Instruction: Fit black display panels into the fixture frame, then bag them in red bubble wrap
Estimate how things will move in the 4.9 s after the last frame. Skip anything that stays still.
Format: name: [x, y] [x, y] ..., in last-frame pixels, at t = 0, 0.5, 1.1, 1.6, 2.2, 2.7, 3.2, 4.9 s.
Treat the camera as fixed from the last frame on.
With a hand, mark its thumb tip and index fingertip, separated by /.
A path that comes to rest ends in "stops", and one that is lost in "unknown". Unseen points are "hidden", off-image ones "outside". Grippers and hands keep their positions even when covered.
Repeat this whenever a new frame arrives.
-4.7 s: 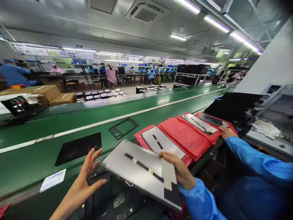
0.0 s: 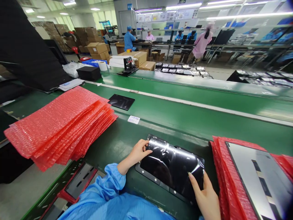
black display panel: [171, 166] [170, 166] [163, 165] [158, 162] [152, 155] [152, 152] [155, 147] hidden
left hand: [151, 151]/[150, 143] [150, 152]/[150, 145] [150, 150]/[150, 145] [148, 165]/[150, 144] [149, 157]/[148, 142] unknown
right hand: [191, 174]/[200, 167] [189, 173]/[199, 168] [188, 172]/[194, 164] [184, 184]/[190, 163] [165, 152]/[169, 146] [171, 150]/[172, 146] [213, 181]/[214, 169] unknown

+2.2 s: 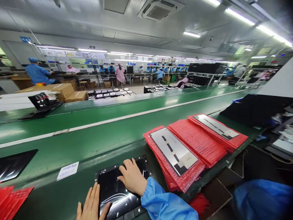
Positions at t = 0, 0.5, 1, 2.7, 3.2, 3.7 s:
black display panel: [120, 189] [117, 187] [116, 178] hidden [104, 135] [104, 135]
right hand: [118, 179]/[119, 169] [119, 172]/[120, 168] [148, 171]/[147, 161] unknown

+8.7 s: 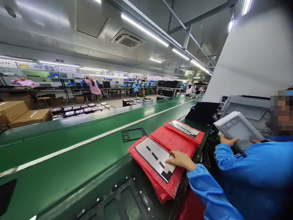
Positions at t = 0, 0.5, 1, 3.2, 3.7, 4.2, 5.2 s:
black display panel: [155, 157] [157, 153] outside [112, 191] [132, 160] [128, 177] outside
thin black plastic frame: [134, 134] [134, 134] [134, 134] hidden outside outside hidden
right hand: [166, 161]/[170, 156] [170, 147]/[171, 149] [137, 207]/[134, 218] [136, 178]/[133, 176] [142, 176]/[142, 168] unknown

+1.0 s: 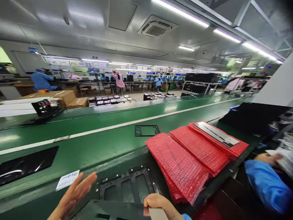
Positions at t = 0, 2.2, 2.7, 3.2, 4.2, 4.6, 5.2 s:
black display panel: [120, 211] [129, 173] [148, 152] [143, 165] [131, 197] stops
thin black plastic frame: [147, 130] hidden [123, 196] [120, 199] hidden hidden hidden
right hand: [150, 194]/[146, 201] [151, 169]/[148, 167] [157, 169]/[158, 162] unknown

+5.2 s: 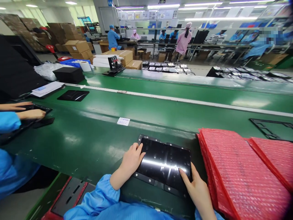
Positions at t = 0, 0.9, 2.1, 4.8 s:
black display panel: [164, 164] [172, 161] [214, 206] [174, 114]
left hand: [143, 152]/[142, 144] [142, 167]/[143, 145] [135, 145]/[138, 140] [149, 106]/[146, 104]
right hand: [181, 170]/[189, 161] [178, 183]/[182, 159] [186, 162]/[194, 153] unknown

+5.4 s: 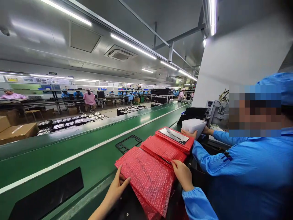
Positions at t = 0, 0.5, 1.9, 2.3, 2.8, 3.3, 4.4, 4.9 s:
black display panel: hidden hidden hidden hidden outside outside outside [91, 217]
thin bunch of red bubble bags: [146, 177] [144, 171] [139, 181] [106, 215] hidden hidden hidden hidden
left hand: [130, 177]/[122, 165] [125, 171]/[121, 174] [132, 180]/[135, 179] outside/[93, 219] unknown
right hand: [170, 160]/[169, 158] [155, 187]/[149, 183] [146, 171]/[146, 160] [133, 201]/[124, 190] outside [106, 206]/[101, 205] unknown

